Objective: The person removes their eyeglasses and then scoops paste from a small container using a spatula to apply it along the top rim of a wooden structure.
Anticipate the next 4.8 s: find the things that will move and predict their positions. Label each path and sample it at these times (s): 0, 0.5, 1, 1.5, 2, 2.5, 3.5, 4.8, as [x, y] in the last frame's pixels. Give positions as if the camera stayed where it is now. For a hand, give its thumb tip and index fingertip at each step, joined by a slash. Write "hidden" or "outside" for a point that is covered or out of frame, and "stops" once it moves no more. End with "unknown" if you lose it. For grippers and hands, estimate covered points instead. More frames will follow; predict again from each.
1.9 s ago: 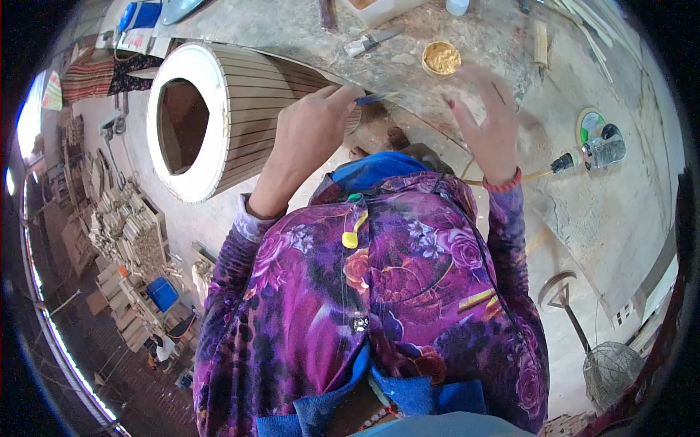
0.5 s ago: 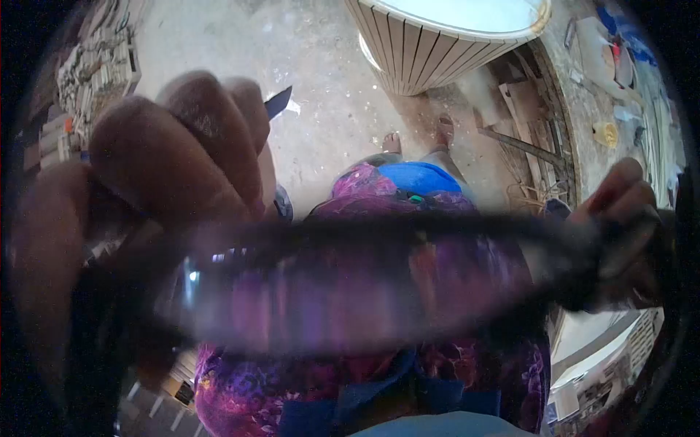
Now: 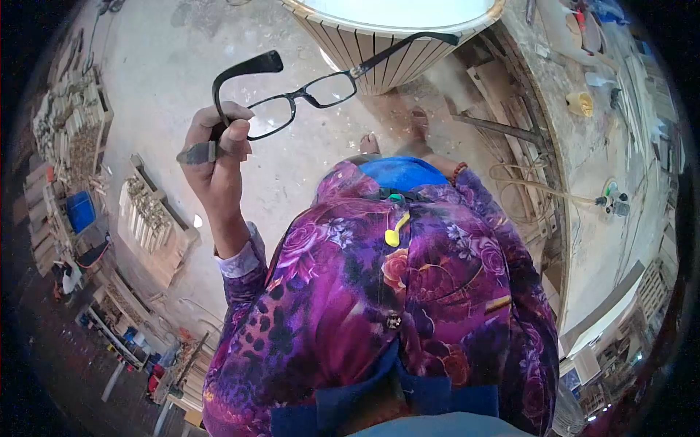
thin metal spatula: [199, 154] [264, 103] hidden hidden hidden hidden hidden hidden
left hand: [236, 121]/[239, 113] [281, 106]/[278, 97] unknown
right hand: [413, 174]/[405, 168] [412, 160]/[414, 153] [313, 140]/[336, 64] [391, 187]/[376, 155] [608, 228]/[629, 173] [531, 203]/[525, 117] [587, 271]/outside [625, 210]/[437, 35]

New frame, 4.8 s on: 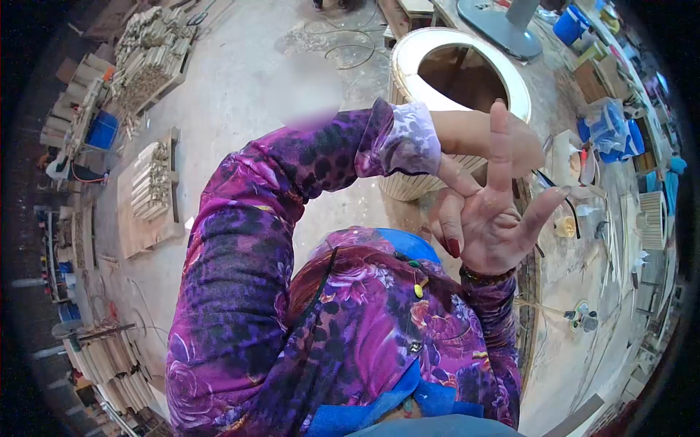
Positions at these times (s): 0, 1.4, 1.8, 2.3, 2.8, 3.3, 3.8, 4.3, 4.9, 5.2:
black-framed eyeglasses: hidden [551, 206] [657, 222] hidden hidden hidden hidden hidden hidden hidden
thin metal spatula: hidden [536, 159] [595, 47] hidden hidden [499, 308] [538, 104] [488, 188] [564, 197] [534, 109]
small round container of yellow paste: [565, 226] [565, 226] [565, 226] [565, 226] [565, 226] [565, 226] [565, 226] [565, 226] [561, 206] [547, 175]
left hand: [503, 202]/[503, 186] [545, 179]/[541, 163] [645, 163]/[616, 118] unknown

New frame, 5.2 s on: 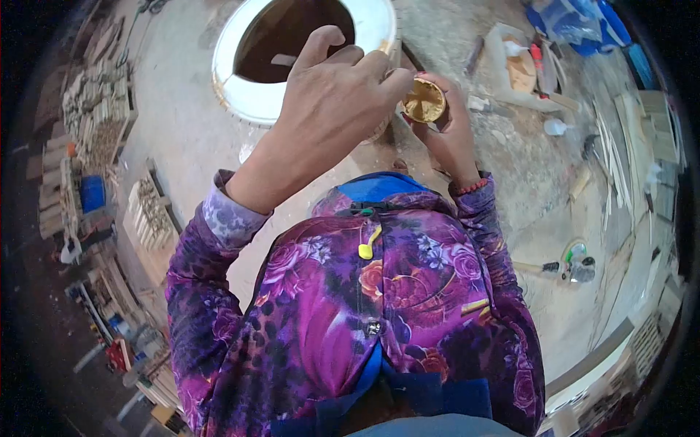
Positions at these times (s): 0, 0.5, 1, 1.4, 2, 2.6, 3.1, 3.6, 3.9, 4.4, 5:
thin metal spatula: [284, 60] [311, 119] [268, 162] [265, 159] [180, 136] [202, 125] [221, 132] [295, 164] [264, 155] [297, 110] [337, 135]
small round container of yellow paste: [423, 102] [358, 118] [313, 141] [310, 142] [331, 140] [344, 152] [343, 151] [338, 150] [365, 137] [375, 140] [372, 132]
left hand: [377, 87]/[399, 75] [299, 120]/[303, 111] [258, 167]/[261, 154] [244, 161]/[253, 153] [249, 160]/[259, 156] [275, 159]/[279, 159] [287, 166]/[288, 166] [278, 165]/[277, 154] [252, 165]/[260, 154] [278, 125]/[300, 105] [308, 151]/[328, 134]
right hand: [406, 117]/[420, 79] [345, 139]/[353, 88] [315, 155]/[315, 111] [308, 161]/[309, 113] [316, 160]/[330, 108] [326, 166]/[346, 118] [329, 164]/[341, 120] [329, 169]/[340, 119] [346, 160]/[373, 104] [360, 157]/[380, 121] [370, 151]/[371, 112]

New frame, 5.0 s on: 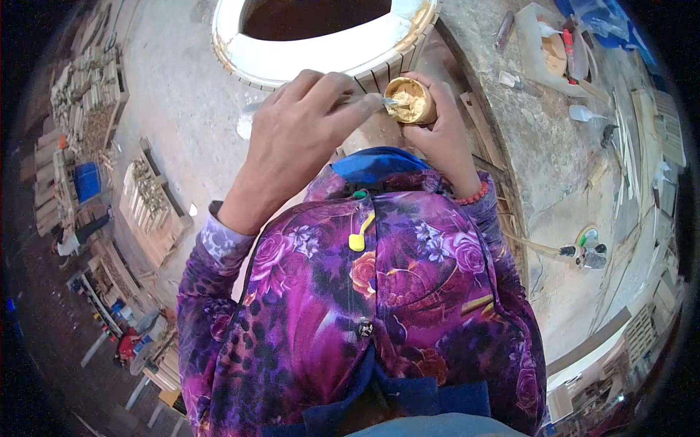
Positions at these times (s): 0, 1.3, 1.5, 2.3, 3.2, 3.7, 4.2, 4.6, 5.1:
thin metal spatula: [377, 102] [362, 113] [359, 72] [379, 69] [362, 82] [362, 87] [368, 49] [372, 83] [342, 74]
small round container of yellow paste: [409, 101] [429, 92] [452, 78] [430, 74] [436, 84] [425, 90] [419, 87] stops
left hand: [342, 118]/[367, 100] [347, 123]/[360, 107] [341, 99]/[354, 72] [355, 89]/[369, 66] [337, 99]/[354, 76] [337, 106]/[355, 85] [348, 65]/[361, 45] [345, 87]/[362, 69] [322, 92]/[341, 71]
right hand: [403, 121]/[406, 79] [412, 114]/[426, 62] [434, 102]/[447, 58] [422, 99]/[423, 52] [425, 109]/[430, 66] [411, 114]/[422, 68] [406, 110]/[417, 64] stops

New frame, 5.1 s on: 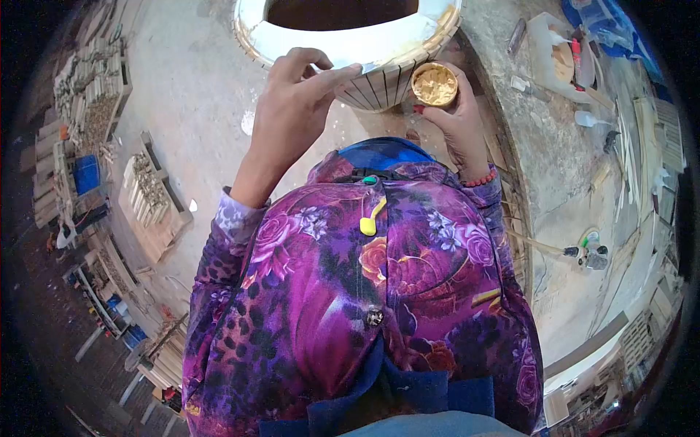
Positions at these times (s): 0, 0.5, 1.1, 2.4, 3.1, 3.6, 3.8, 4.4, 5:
thin metal spatula: [359, 71] [364, 81] [382, 84] [324, 66] [346, 69] [340, 94] [333, 74] [320, 76] [310, 66]
small round container of yellow paste: [434, 85] [434, 88] [431, 89] [412, 98] [415, 97] [391, 112] [382, 110] stops
left hand: [337, 88]/[358, 68] [333, 96]/[356, 79] [355, 97]/[376, 81] [297, 84]/[321, 65] [319, 85]/[344, 71] [309, 97]/[330, 86] [304, 87]/[327, 74] [294, 86]/[315, 74] [276, 75]/[307, 64]
right hand: [418, 109]/[433, 65] [417, 109]/[431, 66] [413, 107]/[427, 69] [389, 119]/[409, 78] [393, 116]/[413, 79] [380, 132]/[388, 88] [370, 134]/[374, 92] [365, 129]/[374, 90] [363, 120]/[382, 88]

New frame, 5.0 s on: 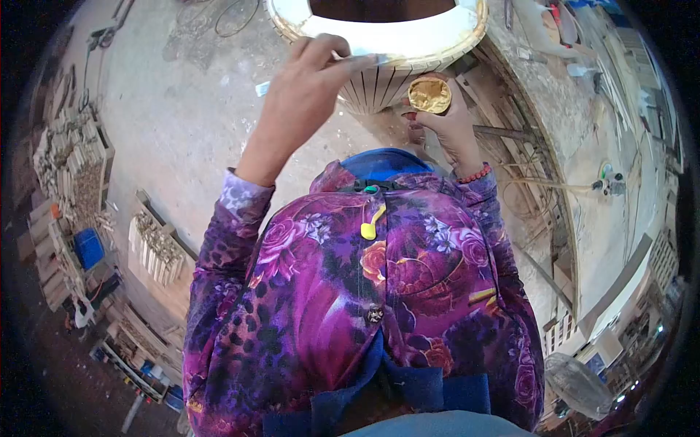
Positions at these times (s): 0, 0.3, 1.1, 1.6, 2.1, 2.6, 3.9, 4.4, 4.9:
thin metal spatula: [375, 59] [360, 55] [403, 83] [444, 69] [400, 70] [393, 53] [473, 80] [486, 92] [479, 94]
small round container of yellow paste: [430, 95] [430, 96] [423, 98] [435, 100] [443, 100] [455, 100] [475, 122] stops
left hand: [337, 72]/[374, 57] [320, 74]/[352, 56] [361, 88]/[392, 74] [416, 74]/[443, 65] [380, 85]/[397, 69] [366, 64]/[391, 54] [453, 86]/[474, 83] [463, 88]/[484, 91] [457, 92]/[478, 95]
right hand: [413, 110]/[421, 78] [415, 112]/[425, 80] [407, 118]/[415, 81] [420, 120]/[430, 79] [428, 117]/[435, 81] [440, 118]/[445, 83] [460, 133]/[475, 108] stops

